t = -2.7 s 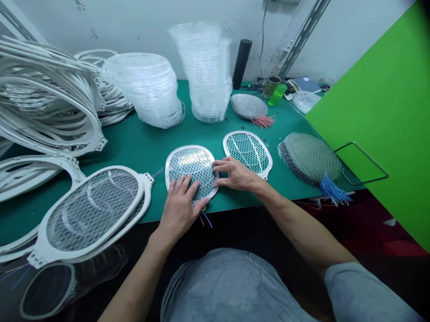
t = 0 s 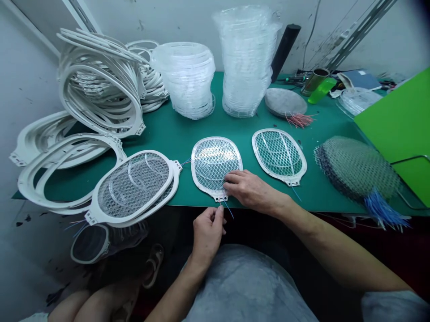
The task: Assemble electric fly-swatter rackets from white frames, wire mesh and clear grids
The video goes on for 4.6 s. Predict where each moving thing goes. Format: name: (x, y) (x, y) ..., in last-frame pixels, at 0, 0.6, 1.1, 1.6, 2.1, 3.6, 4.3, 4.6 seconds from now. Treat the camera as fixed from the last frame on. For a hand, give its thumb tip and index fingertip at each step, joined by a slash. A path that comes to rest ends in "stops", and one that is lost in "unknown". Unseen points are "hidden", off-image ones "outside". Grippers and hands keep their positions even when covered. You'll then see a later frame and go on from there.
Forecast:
left hand: (225, 209)/(226, 223) (215, 201)/(217, 196) (216, 205)/(217, 195) (216, 206)/(219, 198) (216, 206)/(219, 198) (221, 195)/(221, 185) (224, 197)/(222, 183) (214, 197)/(217, 191)
right hand: (227, 192)/(228, 193) (227, 193)/(227, 192) (227, 190)/(228, 190) (231, 188)/(230, 191) (234, 186)/(226, 186) (231, 187)/(219, 180) (240, 171)/(223, 166) (242, 182)/(228, 173)

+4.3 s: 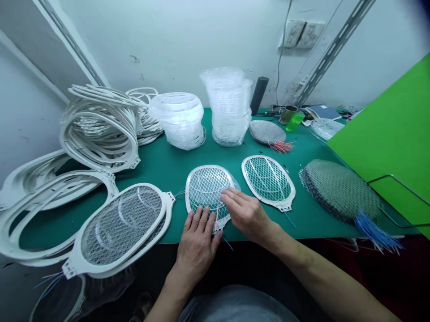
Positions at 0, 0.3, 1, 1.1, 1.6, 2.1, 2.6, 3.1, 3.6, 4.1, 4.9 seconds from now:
left hand: (219, 230)/(217, 214) (209, 231)/(212, 224) (197, 220)/(197, 207) (197, 220)/(197, 207) (198, 219)/(197, 206) (198, 219)/(198, 207) (196, 219)/(192, 202) (196, 219)/(199, 207) (198, 217)/(200, 207) (197, 217)/(198, 209) (201, 212)/(198, 198)
right hand: (232, 203)/(216, 198) (235, 212)/(221, 205) (227, 213)/(216, 210) (228, 212)/(215, 209) (229, 211)/(219, 209) (228, 212)/(218, 209) (229, 210)/(216, 206) (227, 210)/(217, 208) (228, 208)/(220, 202) (229, 182)/(230, 186) (227, 185)/(227, 179)

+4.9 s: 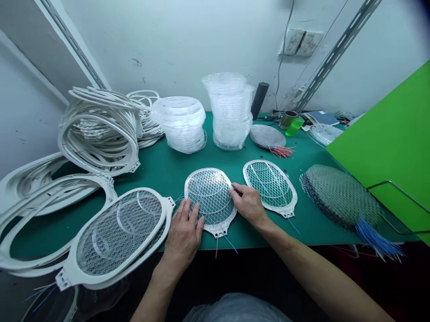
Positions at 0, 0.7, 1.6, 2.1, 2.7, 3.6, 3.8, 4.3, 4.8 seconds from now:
left hand: (202, 218)/(199, 204) (202, 219)/(196, 202) (202, 219)/(196, 203) (204, 218)/(196, 202) (203, 214)/(196, 200) (200, 208)/(197, 199) (201, 210)/(198, 200) (200, 208)/(199, 199) (205, 210)/(199, 198)
right hand: (229, 190)/(228, 184) (228, 188)/(227, 188) (228, 189)/(227, 191) (229, 191)/(229, 187) (232, 200)/(228, 192) (230, 203)/(229, 189) (230, 203)/(229, 189) (229, 205)/(229, 192) (234, 198)/(229, 192)

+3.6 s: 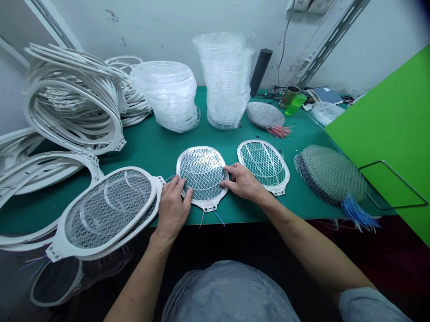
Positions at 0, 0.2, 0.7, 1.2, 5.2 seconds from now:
left hand: (190, 187)/(187, 179) (191, 189)/(188, 179) (190, 187)/(189, 179) (195, 189)/(189, 178) (194, 173)/(185, 161)
right hand: (221, 183)/(221, 169) (221, 182)/(221, 169) (220, 185)/(220, 172) (225, 177)/(221, 172) (206, 164)/(204, 155)

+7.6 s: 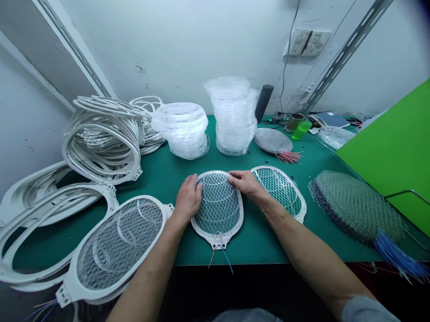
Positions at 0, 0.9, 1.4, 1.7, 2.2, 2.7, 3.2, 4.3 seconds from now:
left hand: (202, 182)/(200, 175) (208, 180)/(205, 185) (205, 178)/(206, 183) (206, 180)/(207, 179) (203, 178)/(203, 174) (210, 208)/(205, 194) stops
right hand: (227, 179)/(224, 180) (228, 179)/(226, 178) (230, 178)/(229, 179) (230, 178)/(229, 179) (231, 178)/(231, 182) (234, 177)/(233, 182) (234, 187)/(236, 187) (242, 198)/(246, 210)

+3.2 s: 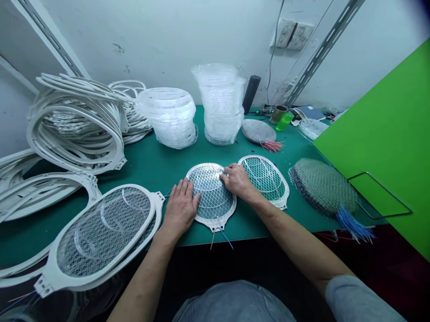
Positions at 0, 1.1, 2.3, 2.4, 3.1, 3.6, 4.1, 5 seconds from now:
right hand: (221, 175)/(223, 175) (228, 184)/(232, 194) (236, 206)/(236, 206) (236, 206)/(237, 205) (235, 208)/(237, 206) (234, 204)/(236, 206) (230, 194)/(234, 200) (230, 191)/(232, 193)

